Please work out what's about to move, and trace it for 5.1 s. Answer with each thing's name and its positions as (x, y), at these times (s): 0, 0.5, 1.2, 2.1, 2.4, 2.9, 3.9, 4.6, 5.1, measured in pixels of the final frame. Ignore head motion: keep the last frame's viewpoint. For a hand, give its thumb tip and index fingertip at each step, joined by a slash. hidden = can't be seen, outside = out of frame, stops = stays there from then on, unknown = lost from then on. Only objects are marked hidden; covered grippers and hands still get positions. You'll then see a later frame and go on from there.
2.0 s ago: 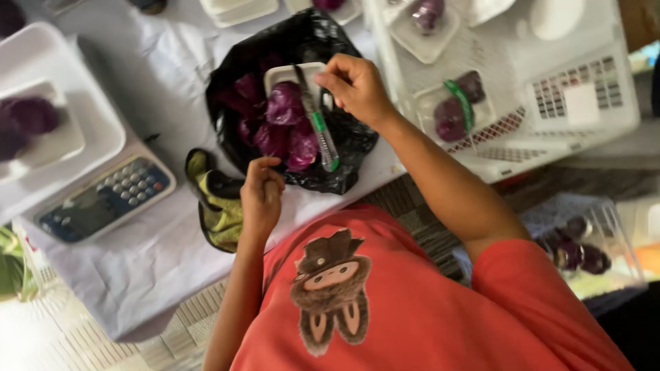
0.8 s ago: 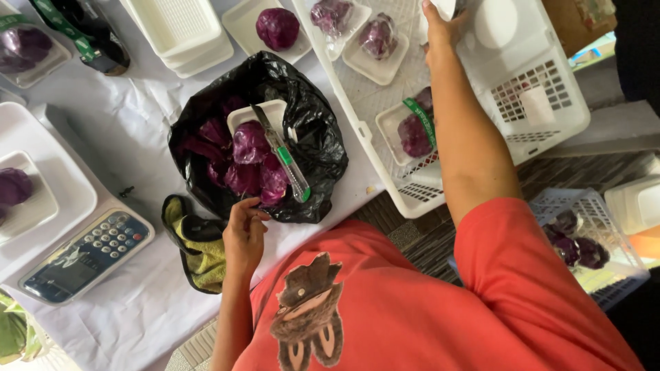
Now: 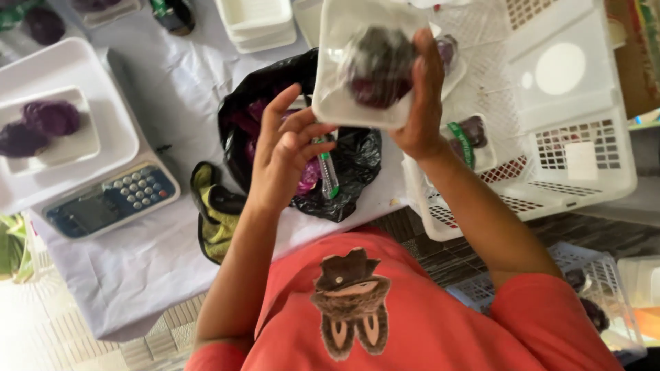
white foam tray: (366, 64) (284, 112) (310, 147) (311, 125) (314, 94) (281, 135) (355, 49) outside hidden
small red cabbage: (379, 68) (309, 133) (329, 169) (331, 148) (330, 128) (280, 148) (255, 148) (266, 143) (279, 137)
clear plastic wrap: (368, 70) (295, 125) (276, 141) (355, 145) (337, 134) (293, 159) (261, 145) (270, 142) (282, 139)
left hand: (289, 137)/(295, 91) (307, 165)/(270, 105) (270, 136)/(277, 131) (381, 172)/(385, 167) (333, 175)/(291, 145) (308, 150)/(254, 120) (227, 161)/(245, 128) (247, 156)/(260, 126) (276, 156)/(267, 122)
right hand: (376, 92)/(423, 62) (369, 100)/(365, 42) (337, 176)/(339, 114) (325, 123)/(335, 100) (332, 104)/(338, 82) (324, 167)/(313, 123) (398, 50)/(388, 36) outside unknown

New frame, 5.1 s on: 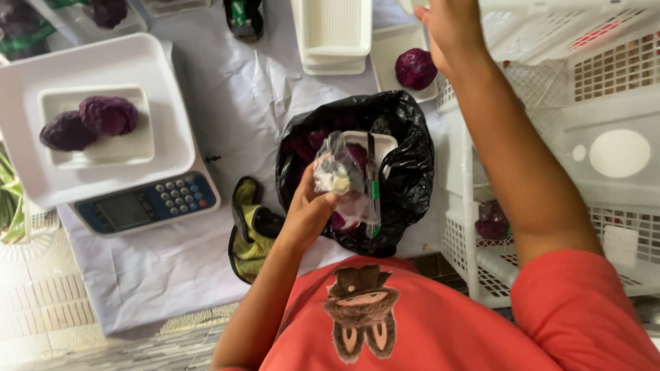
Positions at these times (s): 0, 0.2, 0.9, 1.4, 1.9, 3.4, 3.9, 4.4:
small red cabbage: (337, 175) (337, 174) (374, 190) (396, 181) (398, 186) (417, 178) (418, 182) (395, 180)
clear plastic wrap: (345, 183) (345, 180) (340, 177) (333, 173) (313, 187) stops
clear plastic wrap: hidden hidden (372, 193) (390, 178) (392, 182) (400, 181) (400, 178) (381, 185)
left hand: (333, 196)/(326, 157) (342, 193)/(324, 152) (313, 164)/(320, 165) (331, 184)/(302, 176) (388, 196)/(376, 198) (375, 168)/(378, 174) (402, 191)/(397, 158) (372, 164)/(370, 163)

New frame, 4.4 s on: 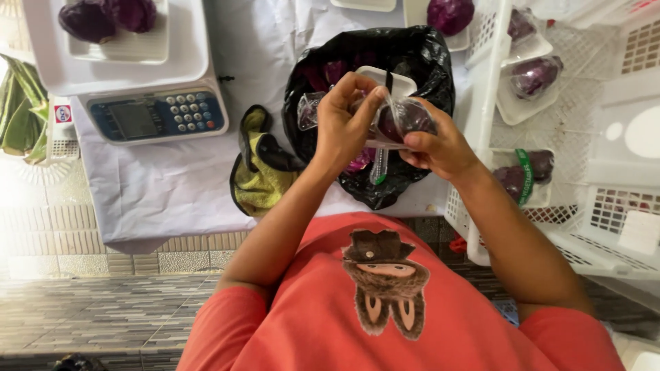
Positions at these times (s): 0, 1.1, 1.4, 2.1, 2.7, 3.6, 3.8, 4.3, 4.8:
small red cabbage: (405, 121) (400, 129) (402, 129) (407, 96) (405, 111) (401, 96) (395, 100) (381, 90) (333, 82)
clear plastic wrap: (390, 120) (404, 126) (404, 126) (395, 101) (374, 104) (425, 90) (417, 90) (412, 89) (383, 80)
left hand: (384, 90)/(382, 90) (411, 110)/(412, 111) (401, 101)/(406, 101) (388, 118)/(366, 122) (340, 90)/(327, 98) (404, 119)/(378, 89) (400, 119)/(378, 83) (370, 100)/(370, 85) (314, 85)/(336, 88)
right hand: (406, 138)/(397, 111) (419, 104)/(415, 110) (433, 97)/(429, 100) (416, 107)/(428, 75) (415, 115)/(417, 88) (422, 106)/(426, 84) (413, 110)/(429, 97) (425, 102)/(426, 103) (418, 110)/(424, 82)

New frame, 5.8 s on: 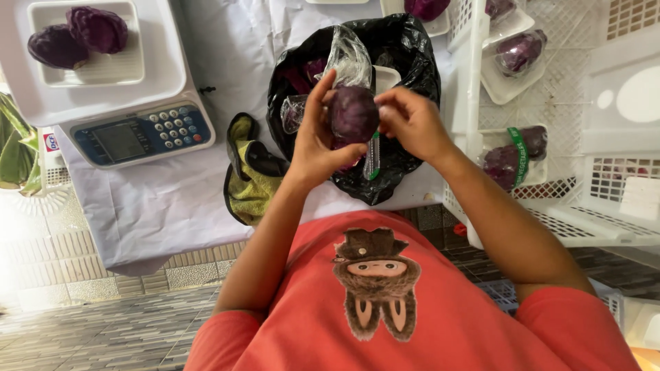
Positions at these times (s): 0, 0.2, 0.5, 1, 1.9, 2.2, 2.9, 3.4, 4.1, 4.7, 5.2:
small red cabbage: (353, 113) (354, 115) (354, 114) (365, 115) (361, 111) (361, 117) (353, 134) (352, 133) (365, 103) stops
dark wilted cabbage leaf: hidden hidden hidden hidden hidden (378, 111) (415, 84) (376, 87) hidden hidden hidden
left hand: (368, 148)/(331, 72) (365, 145)/(332, 78) (370, 142)/(345, 81) (376, 143)/(355, 84) (374, 140)/(346, 83) (375, 145)/(347, 88) (355, 156)/(358, 103) (353, 158)/(353, 102) (347, 108)/(349, 81) (357, 114)/(346, 84) (368, 124)/(348, 87)
right hand: (386, 110)/(374, 100) (383, 113)/(383, 94) (365, 133)/(366, 119) (390, 114)/(384, 111) (376, 114)/(379, 103) (387, 107)/(385, 106) (443, 67)/(439, 68) (399, 99)/(401, 76) (371, 121)/(389, 99) (376, 124)/(390, 89) (381, 121)/(389, 94)

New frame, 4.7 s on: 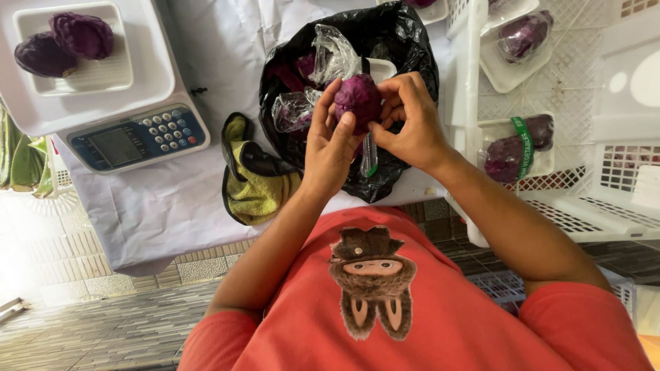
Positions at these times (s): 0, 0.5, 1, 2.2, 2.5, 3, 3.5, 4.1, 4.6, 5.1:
small red cabbage: (358, 101) (360, 106) (359, 107) (359, 109) (354, 113) (362, 121) (365, 128) (354, 114) (362, 115) (362, 115)
purple cabbage leaf: hidden hidden hidden hidden (374, 108) (394, 101) (404, 96) (381, 70) (371, 61) (371, 61)
left hand: (349, 116)/(337, 83) (360, 125)/(338, 87) (365, 129)/(339, 87) (332, 115)/(341, 90) (364, 124)/(345, 92) (372, 143)/(355, 100) (380, 150)/(356, 104) (353, 123)/(344, 90) (337, 112)/(351, 90) (354, 130)/(339, 94)
right hand: (370, 124)/(383, 87) (376, 120)/(383, 92) (372, 123)/(381, 95) (394, 98)/(397, 98) (386, 109)/(392, 106) (413, 90)/(411, 89) (387, 100)/(388, 105) (385, 105)/(383, 67) (372, 119)/(388, 103) (385, 118)/(386, 118)

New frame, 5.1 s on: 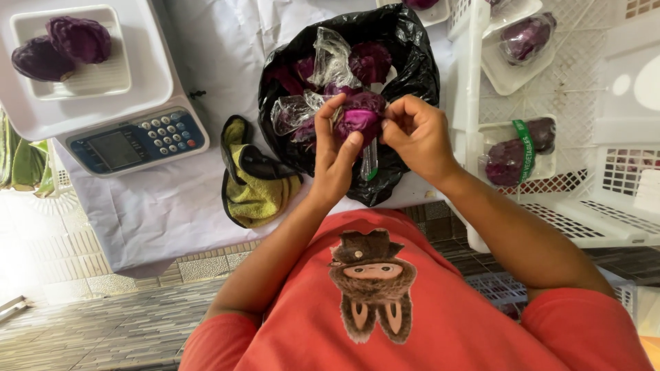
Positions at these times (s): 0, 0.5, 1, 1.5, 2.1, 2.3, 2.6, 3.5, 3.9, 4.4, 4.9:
small red cabbage: (360, 118) (360, 119) (364, 115) (367, 117) (355, 122) (356, 121) (359, 127) (363, 124) (355, 128) (354, 119) (354, 99)
purple cabbage leaf: hidden (387, 117) (385, 107) (407, 98) (403, 124) (402, 117) (392, 122) (397, 118) (401, 122) (412, 84) (354, 70)
left hand: (352, 134)/(337, 97) (330, 113)/(348, 91) (345, 120)/(346, 95) (337, 116)/(357, 91) (377, 146)/(361, 99) (378, 141)/(361, 103) (373, 146)/(355, 104) (380, 142)/(364, 102) (376, 149)/(359, 105) (316, 109)/(365, 96) (313, 91)/(360, 85)
right hand: (384, 121)/(385, 120) (402, 112)/(399, 111) (395, 95)/(387, 85) (412, 86)/(408, 83) (405, 101)/(399, 100) (414, 93)/(402, 94) (365, 140)/(370, 110) (389, 110)/(384, 106) (404, 105)/(392, 108) (424, 79)/(415, 67) (401, 93)/(399, 78)

